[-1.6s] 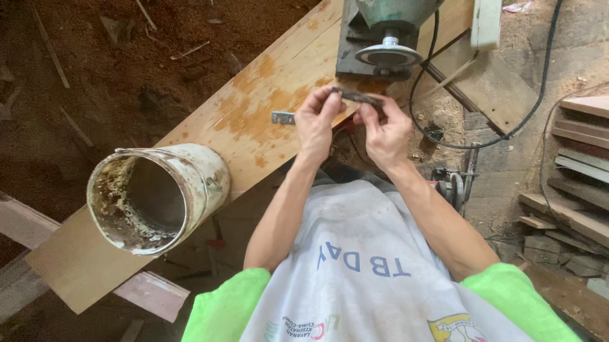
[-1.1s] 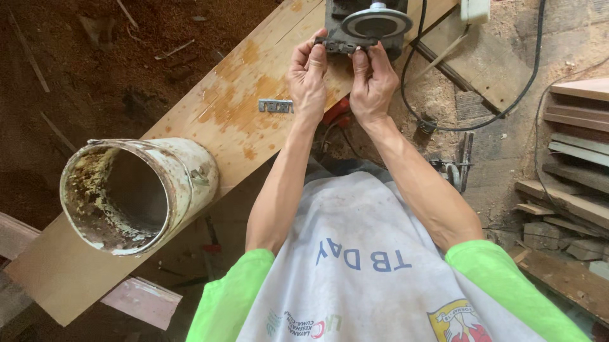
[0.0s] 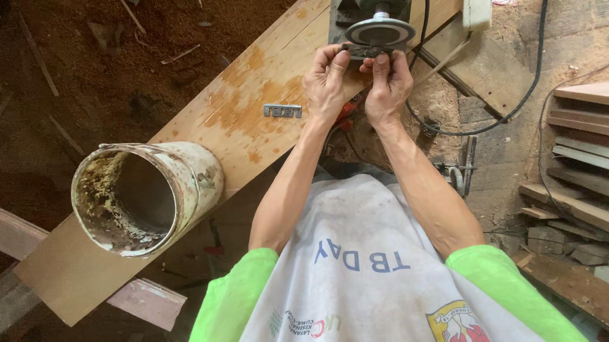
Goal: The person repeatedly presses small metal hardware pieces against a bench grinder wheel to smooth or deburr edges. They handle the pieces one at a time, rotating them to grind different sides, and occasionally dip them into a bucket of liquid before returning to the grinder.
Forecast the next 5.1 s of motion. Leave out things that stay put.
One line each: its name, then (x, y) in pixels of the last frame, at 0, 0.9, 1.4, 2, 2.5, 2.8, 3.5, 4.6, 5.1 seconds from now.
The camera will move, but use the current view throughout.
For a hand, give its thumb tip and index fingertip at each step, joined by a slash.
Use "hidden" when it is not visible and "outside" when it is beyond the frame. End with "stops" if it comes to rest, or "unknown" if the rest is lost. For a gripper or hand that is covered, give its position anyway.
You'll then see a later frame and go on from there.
slotted metal blade: (367, 52) (362, 49) (366, 50) (350, 52) (354, 52) (358, 53) (327, 89) (321, 114) (348, 118)
left hand: (345, 53)/(347, 47) (341, 50)/(343, 44) (345, 51)/(345, 48) (328, 50)/(332, 48) (332, 54)/(335, 50) (339, 54)/(341, 49) (314, 94)/(322, 82) (306, 109)/(304, 88) (331, 115)/(329, 95)
right hand: (381, 55)/(375, 56) (377, 51)/(370, 57) (381, 53)/(373, 57) (364, 53)/(362, 60) (368, 53)/(364, 62) (374, 54)/(368, 63) (330, 109)/(332, 94) (340, 122)/(339, 117) (369, 123)/(378, 116)

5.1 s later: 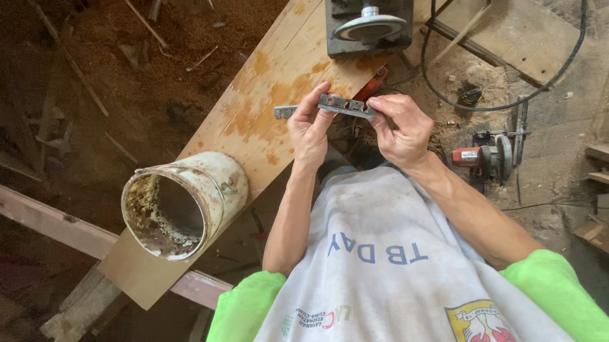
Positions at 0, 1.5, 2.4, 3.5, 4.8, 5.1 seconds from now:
slotted metal blade: (346, 106) (348, 33) (344, 37) (359, 35) (319, 69) (317, 75)
left hand: (330, 106)/(327, 85) (330, 41)/(333, 31) (327, 44)/(330, 32) (341, 41)/(341, 34) (306, 76)/(304, 62) (308, 83)/(309, 65)
right hand: (366, 109)/(374, 100) (364, 33)/(367, 37) (359, 35)/(363, 39) (375, 35)/(373, 36) (332, 78)/(333, 71) (322, 96)/(329, 80)

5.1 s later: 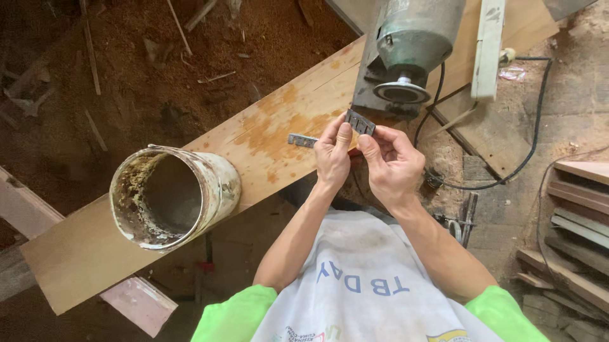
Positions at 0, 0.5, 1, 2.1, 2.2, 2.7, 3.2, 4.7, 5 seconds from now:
slotted metal blade: (360, 123) (372, 127) (375, 127) (383, 133) (380, 125) (396, 107) (397, 106) (396, 106) (363, 115)
left hand: (347, 125)/(349, 112) (358, 129)/(363, 116) (361, 129)/(362, 114) (364, 132)/(366, 120) (362, 127)/(365, 120) (381, 107)/(380, 99) (384, 108)/(382, 99) (379, 107)/(380, 99) (348, 119)/(350, 109)
right hand: (364, 140)/(372, 129) (374, 145)/(383, 134) (380, 145)/(388, 135) (401, 139)/(404, 136) (400, 127)/(401, 124) (411, 113)/(412, 107) (414, 113)/(411, 107) (409, 111)/(410, 109) (382, 117)/(386, 114)

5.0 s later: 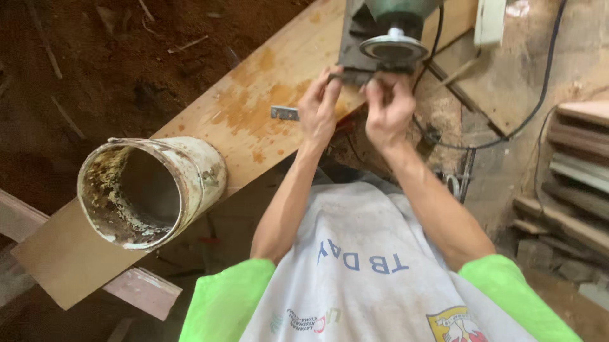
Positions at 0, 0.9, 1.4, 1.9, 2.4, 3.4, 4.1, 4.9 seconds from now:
slotted metal blade: (352, 77) (304, 98) (361, 94) (372, 67) (370, 63) (370, 61) (366, 63) (376, 64)
left hand: (336, 83)/(338, 71) (296, 102)/(298, 89) (344, 97)/(346, 90) (351, 67)/(354, 62) (351, 64)/(356, 54) (353, 63)/(358, 53) (349, 64)/(354, 57) (358, 69)/(362, 60)
right hand: (373, 78)/(377, 73) (303, 116)/(311, 107) (382, 99)/(383, 96) (390, 72)/(391, 70) (387, 66)/(388, 68) (389, 62)/(389, 68) (385, 63)/(389, 72) (397, 67)/(396, 68)

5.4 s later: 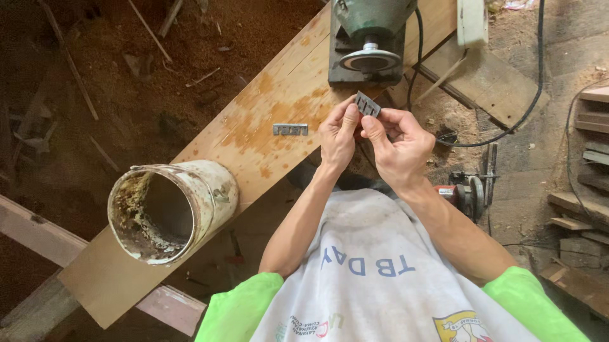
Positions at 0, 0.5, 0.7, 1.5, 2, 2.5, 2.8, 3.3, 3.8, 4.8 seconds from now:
slotted metal blade: (367, 105) (373, 107) (372, 106) (339, 79) (343, 72) (343, 72) (344, 72) (345, 72) (151, 205) (331, 94)
left hand: (353, 108)/(358, 97) (361, 109)/(365, 98) (359, 109)/(365, 98) (321, 81)/(323, 70) (327, 76)/(332, 67) (327, 76)/(333, 71) (328, 77)/(334, 67) (330, 80)/(333, 68) (281, 162)/(281, 155) (318, 103)/(317, 90)
right hand: (370, 120)/(376, 113) (374, 122)/(382, 115) (373, 121)/(381, 113) (355, 79)/(357, 77) (358, 73)/(361, 72) (360, 71)/(363, 76) (360, 71)/(362, 76) (364, 78)/(364, 77) (162, 198)/(152, 195) (339, 109)/(345, 96)

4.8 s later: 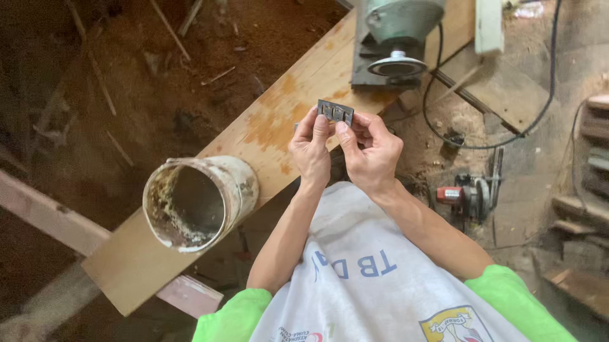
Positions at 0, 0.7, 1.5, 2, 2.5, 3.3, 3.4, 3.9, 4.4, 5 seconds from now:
slotted metal blade: (335, 112) (352, 111) (366, 135) (366, 124) (355, 88) (359, 87) (357, 88) (358, 87) (362, 87) (355, 88)
left hand: (322, 119)/(321, 106) (339, 117)/(340, 105) (349, 133)/(344, 120) (347, 126)/(346, 114) (340, 90)/(342, 81) (342, 87)/(345, 83) (340, 88)/(344, 83) (340, 88)/(344, 84) (345, 89)/(347, 86) (339, 88)/(344, 86)
right hand: (343, 127)/(349, 115) (357, 126)/(364, 113) (382, 136)/(390, 130) (380, 128)/(385, 122) (369, 92)/(371, 90) (371, 89)/(372, 89) (370, 90)/(371, 89) (371, 88)/(371, 89) (376, 88)/(376, 93) (367, 89)/(370, 92)

